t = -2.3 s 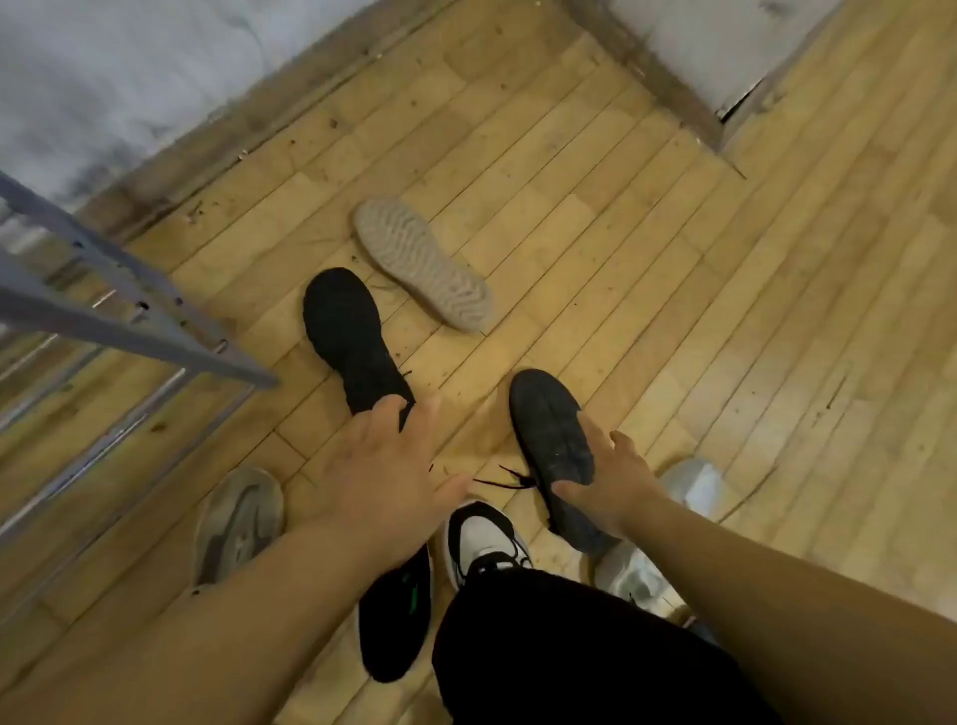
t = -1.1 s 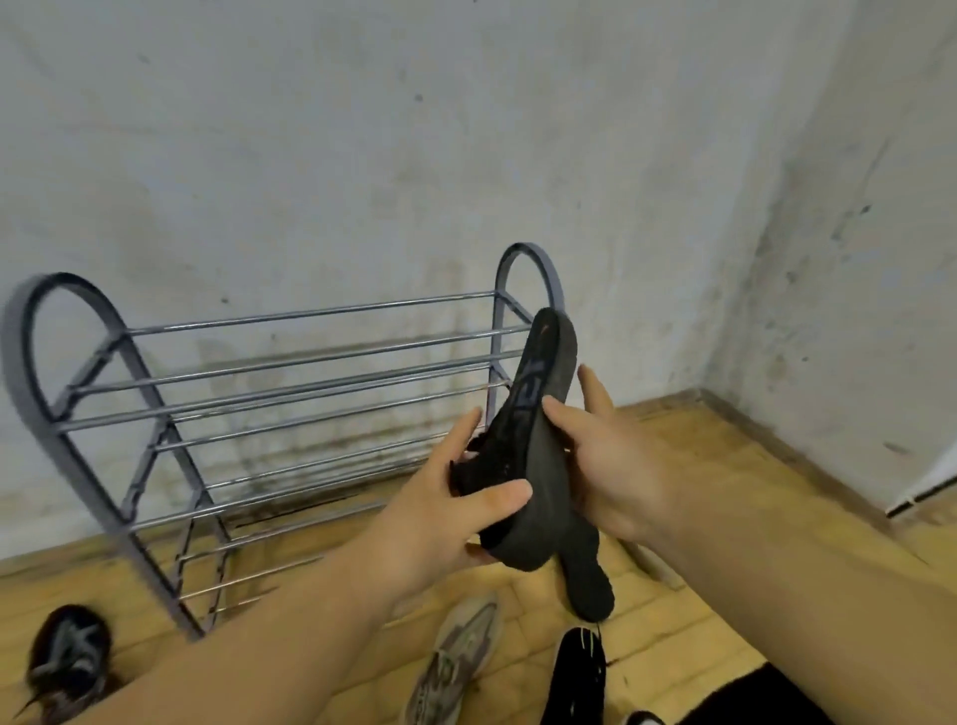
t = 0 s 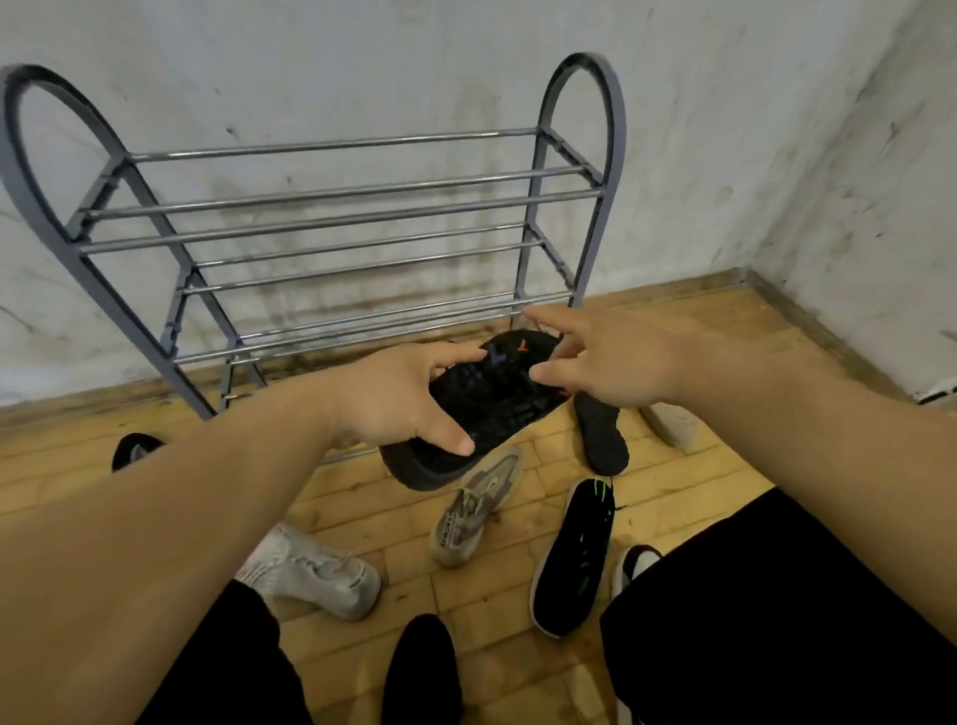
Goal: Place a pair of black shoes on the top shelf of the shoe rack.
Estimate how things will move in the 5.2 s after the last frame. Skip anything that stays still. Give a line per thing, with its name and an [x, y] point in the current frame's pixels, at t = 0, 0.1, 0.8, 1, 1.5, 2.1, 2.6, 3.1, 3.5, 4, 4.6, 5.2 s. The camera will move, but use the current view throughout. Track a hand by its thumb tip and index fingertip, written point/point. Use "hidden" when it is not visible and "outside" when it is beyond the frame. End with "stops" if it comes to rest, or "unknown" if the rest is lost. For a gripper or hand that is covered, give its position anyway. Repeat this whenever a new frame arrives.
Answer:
black shoe with orange toe marks: [481, 407] [454, 444] [272, 543] [290, 525] [637, 317] [864, 628] [830, 629] [849, 593] [838, 349] [459, 134] [355, 185] [359, 170]
black and green shoe with white sole: hidden hidden hidden hidden hidden outside outside outside outside [618, 152] [495, 164] [487, 130]
left hand: [470, 456]/[489, 356] [442, 487]/[469, 391] [259, 582]/[311, 484] [275, 562]/[322, 467] [656, 363]/[651, 250] [913, 669]/[921, 580] [874, 664]/[884, 582] [893, 629]/[895, 542] [886, 386]/[868, 290] [478, 180]/[420, 53] [369, 182]/[300, 130] [373, 159]/[318, 122]
right hand: [526, 367]/[519, 302] [508, 421]/[492, 350] [421, 542]/[390, 465] [413, 528]/[380, 450] [725, 290]/[741, 213] [927, 672]/[930, 603] outside outside outside [641, 114]/[669, 38] [528, 121]/[541, 96] [470, 204]/[487, 134]

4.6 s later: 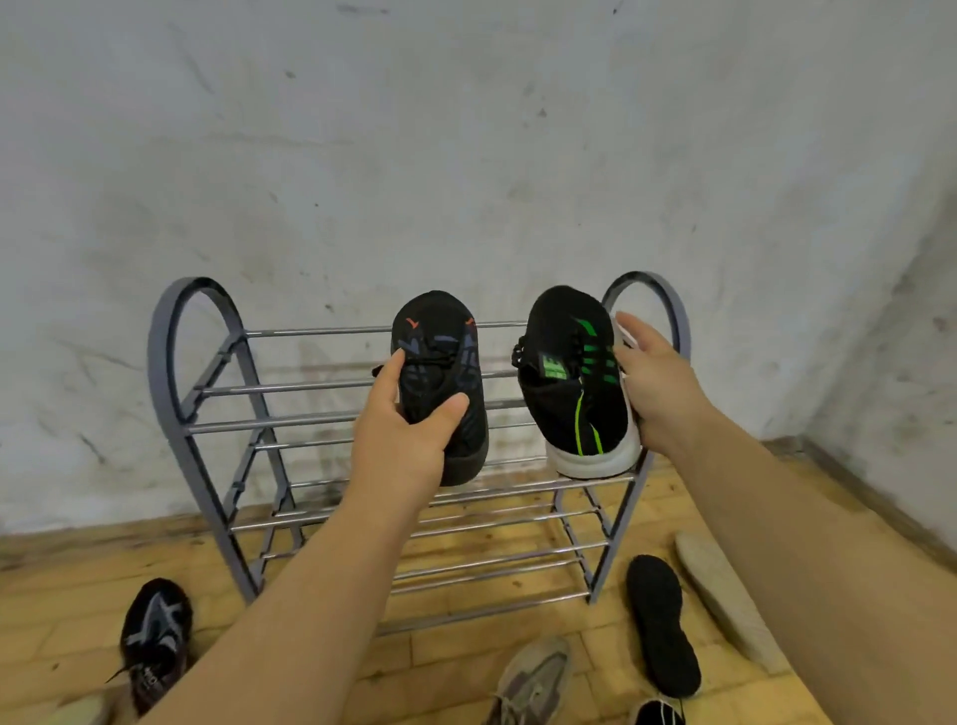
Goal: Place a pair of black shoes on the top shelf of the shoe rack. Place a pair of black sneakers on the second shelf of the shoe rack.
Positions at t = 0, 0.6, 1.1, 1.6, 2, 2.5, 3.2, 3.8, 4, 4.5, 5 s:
black shoe with orange toe marks: [440, 383] [443, 365] [424, 378] [395, 369] [257, 367] [254, 357] [258, 385] [258, 385] hidden hidden hidden
black and green shoe with white sole: [576, 383] [564, 343] [602, 341] [605, 350] [605, 350] [605, 350] [605, 350] hidden hidden hidden hidden
black sneaker with gray pattern and white lettering: [156, 640] [156, 640] [156, 640] [156, 640] [156, 640] [156, 640] [156, 640] [156, 640] [156, 640] [115, 697] outside
left hand: [460, 395]/[404, 344] [462, 368]/[417, 332] [450, 380]/[404, 348] [431, 425]/[410, 395] [284, 400]/[241, 367] [276, 394]/[209, 357] [236, 645]/[240, 550] outside/[110, 683] [174, 707]/[163, 650] outside/[117, 718] outside
right hand: [603, 339]/[612, 315] [543, 401]/[559, 337] [607, 386]/[625, 344] [493, 430]/[498, 361] [381, 439]/[385, 373] [397, 473]/[393, 413] [360, 711]/[343, 609] outside/[218, 685] outside/[243, 671] outside/[181, 661] outside

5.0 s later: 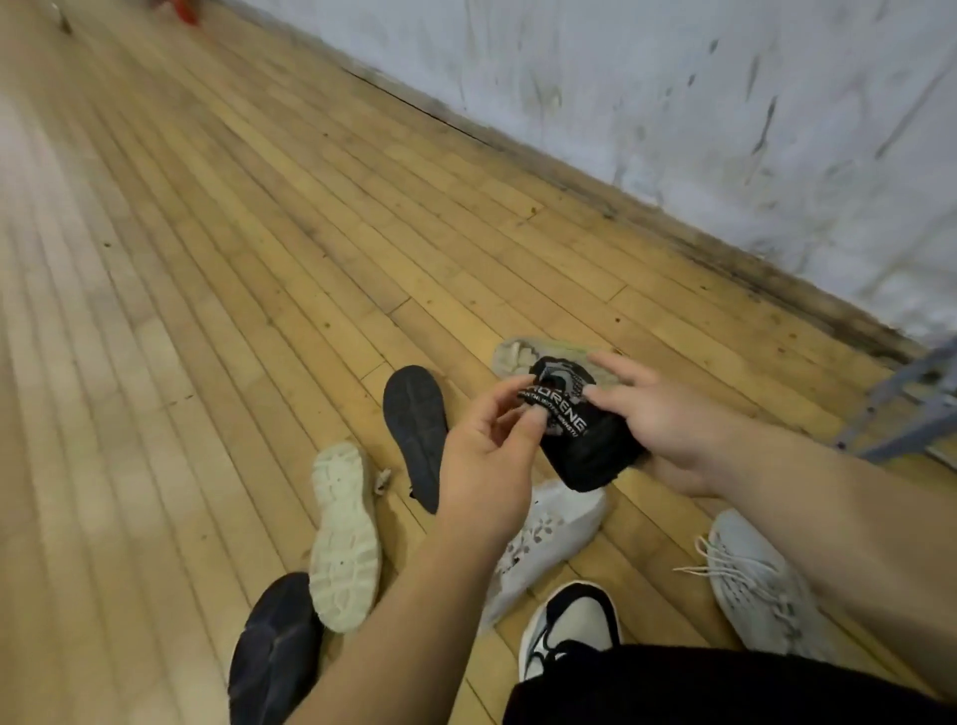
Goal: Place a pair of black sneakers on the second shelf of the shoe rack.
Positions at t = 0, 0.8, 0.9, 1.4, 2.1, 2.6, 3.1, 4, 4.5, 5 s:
black sneaker with gray pattern and white lettering: [577, 422] outside outside [407, 675] [409, 622] [504, 521] [563, 434] [788, 328] hidden hidden
black shoe with red tabs: [277, 650] [277, 650] [276, 665] [278, 686] outside outside outside hidden hidden hidden
black shoe with orange toe marks: [419, 435] [419, 435] [419, 435] [419, 435] [419, 435] [419, 435] [418, 430] [307, 532] hidden hidden
left hand: [535, 410]/[538, 381] [262, 721]/[228, 680] outside/[220, 709] outside/[226, 722] outside [384, 580]/[350, 532] [464, 499]/[464, 471] [666, 319]/[658, 263] unknown
right hand: [587, 397]/[579, 360] [354, 695]/[335, 589] [368, 701]/[350, 592] [397, 645]/[380, 554] [400, 594]/[379, 515] [503, 507]/[491, 432] [572, 422]/[558, 368] [852, 273]/[821, 196] unknown

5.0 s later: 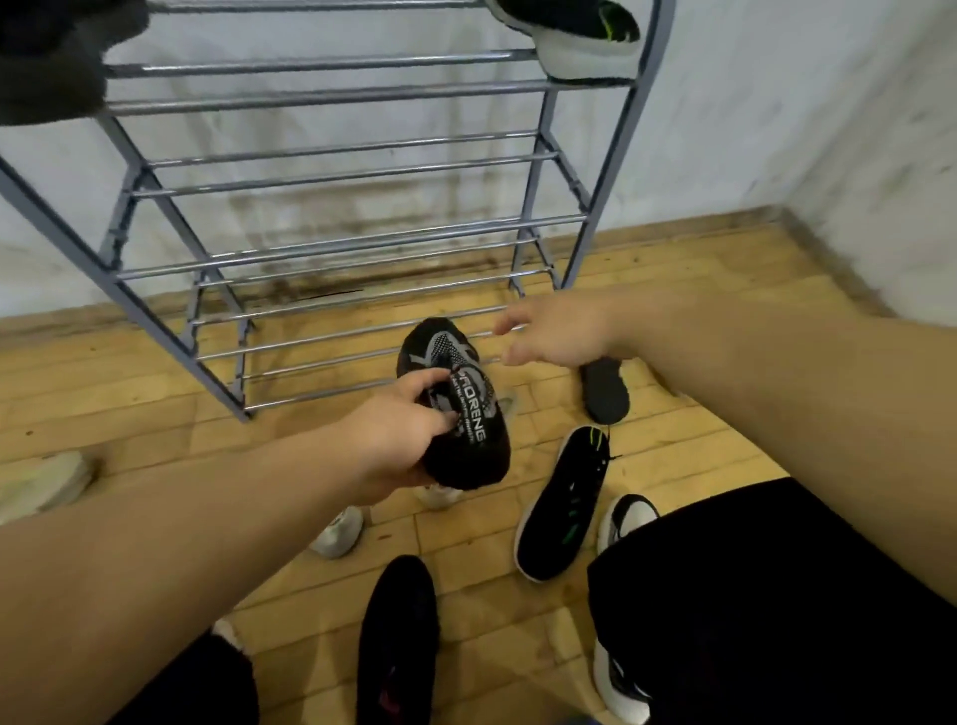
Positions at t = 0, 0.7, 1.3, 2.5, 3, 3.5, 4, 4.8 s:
black sneaker with gray pattern and white lettering: [455, 404] [637, 359] [531, 387] [463, 284] [404, 215] [419, 196] [419, 193] [458, 162]
black sneaker with gray pattern and white lettering: [603, 389] [599, 370] [597, 361] [589, 226] [523, 205] [513, 202] [506, 202] [522, 158]
left hand: [457, 420]/[458, 376] [656, 360]/[641, 325] [541, 392]/[538, 363] [465, 290]/[456, 248] [405, 218]/[389, 182] [403, 187]/[404, 173] [476, 237]/[430, 205] [509, 201]/[463, 171]
right hand: [500, 357]/[493, 338] [748, 427]/[755, 408] [583, 399]/[619, 369] [663, 185]/[617, 172] [571, 197]/[547, 166] [541, 199]/[525, 185] [503, 267]/[522, 181] [504, 202]/[538, 132]

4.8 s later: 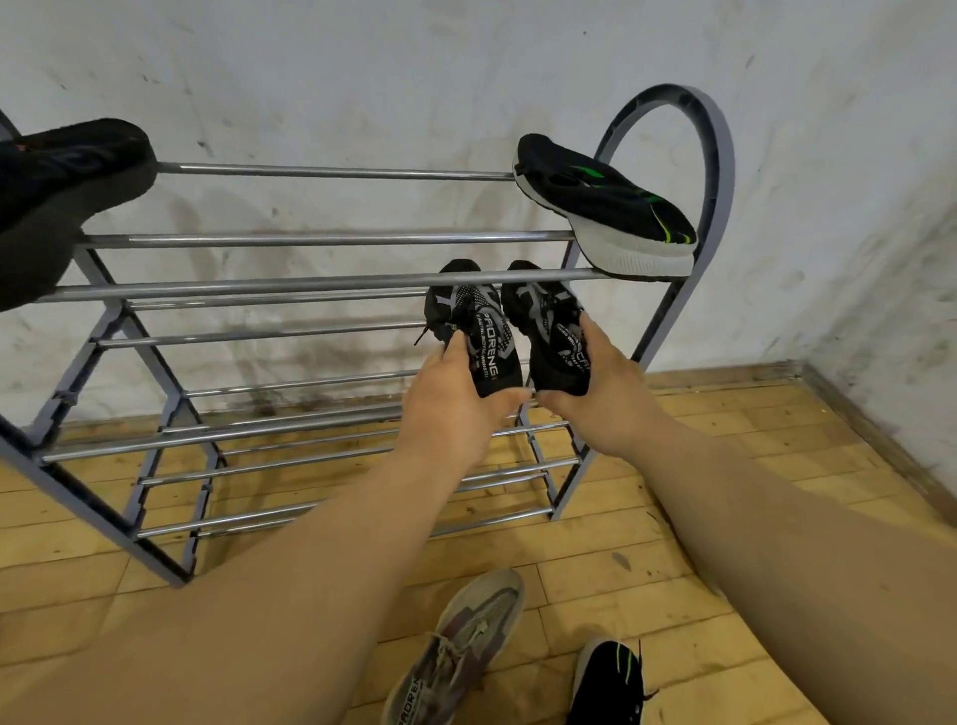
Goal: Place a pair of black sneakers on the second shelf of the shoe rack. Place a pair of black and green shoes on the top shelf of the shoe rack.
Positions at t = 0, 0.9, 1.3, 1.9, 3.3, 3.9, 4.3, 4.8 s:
black and green shoe with white sole: [607, 685] [607, 685] [607, 685] [607, 685] [524, 568] [531, 224] [465, 205] [492, 210]
black sneaker with gray pattern and white lettering: [476, 329] [491, 332] [497, 343] [498, 369] stops
black sneaker with gray pattern and white lettering: [547, 329] [559, 333] [566, 344] [572, 357] stops
left hand: [534, 391]/[481, 345] [516, 390]/[475, 323] [532, 409]/[483, 331] outside/[566, 681] outside/[393, 452] [411, 253]/[337, 119] [452, 199]/[463, 150] [618, 276]/[553, 197]
right hand: [527, 391]/[570, 313] [555, 401]/[578, 328] [570, 420]/[594, 343] [602, 675]/[598, 612] [697, 616]/[571, 375] [601, 300]/[672, 131] [581, 210]/[565, 166] [660, 253]/[654, 205]

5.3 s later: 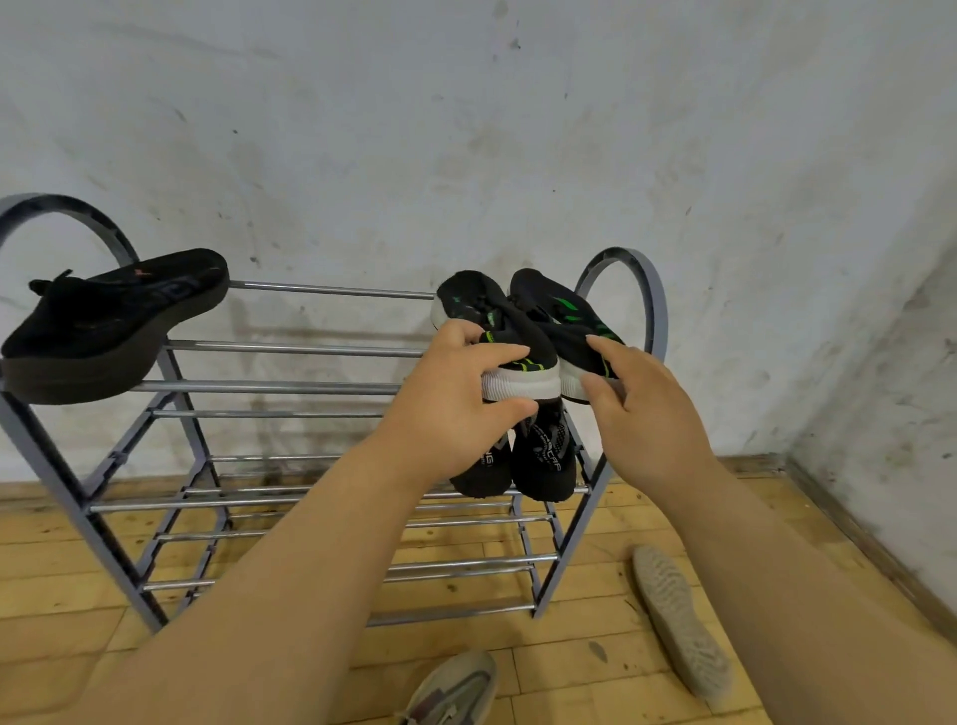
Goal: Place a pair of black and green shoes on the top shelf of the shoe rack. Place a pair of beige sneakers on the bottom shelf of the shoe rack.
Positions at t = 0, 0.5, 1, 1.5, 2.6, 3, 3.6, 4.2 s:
beige sneaker with gray panels and lettered tongue: [450, 691] [450, 691] [450, 691] [450, 691] outside outside [494, 671] [562, 649]
left hand: [530, 402]/[521, 341] [520, 395]/[492, 308] [445, 493]/[432, 393] outside/[270, 673] outside outside/[214, 706] outside/[448, 627] [591, 694]/[549, 563]
right hand: [593, 370]/[591, 332] [591, 372]/[591, 333] [523, 446]/[540, 426] outside/[419, 665] outside outside/[345, 707] [529, 645]/[526, 625] [698, 701]/[695, 641]

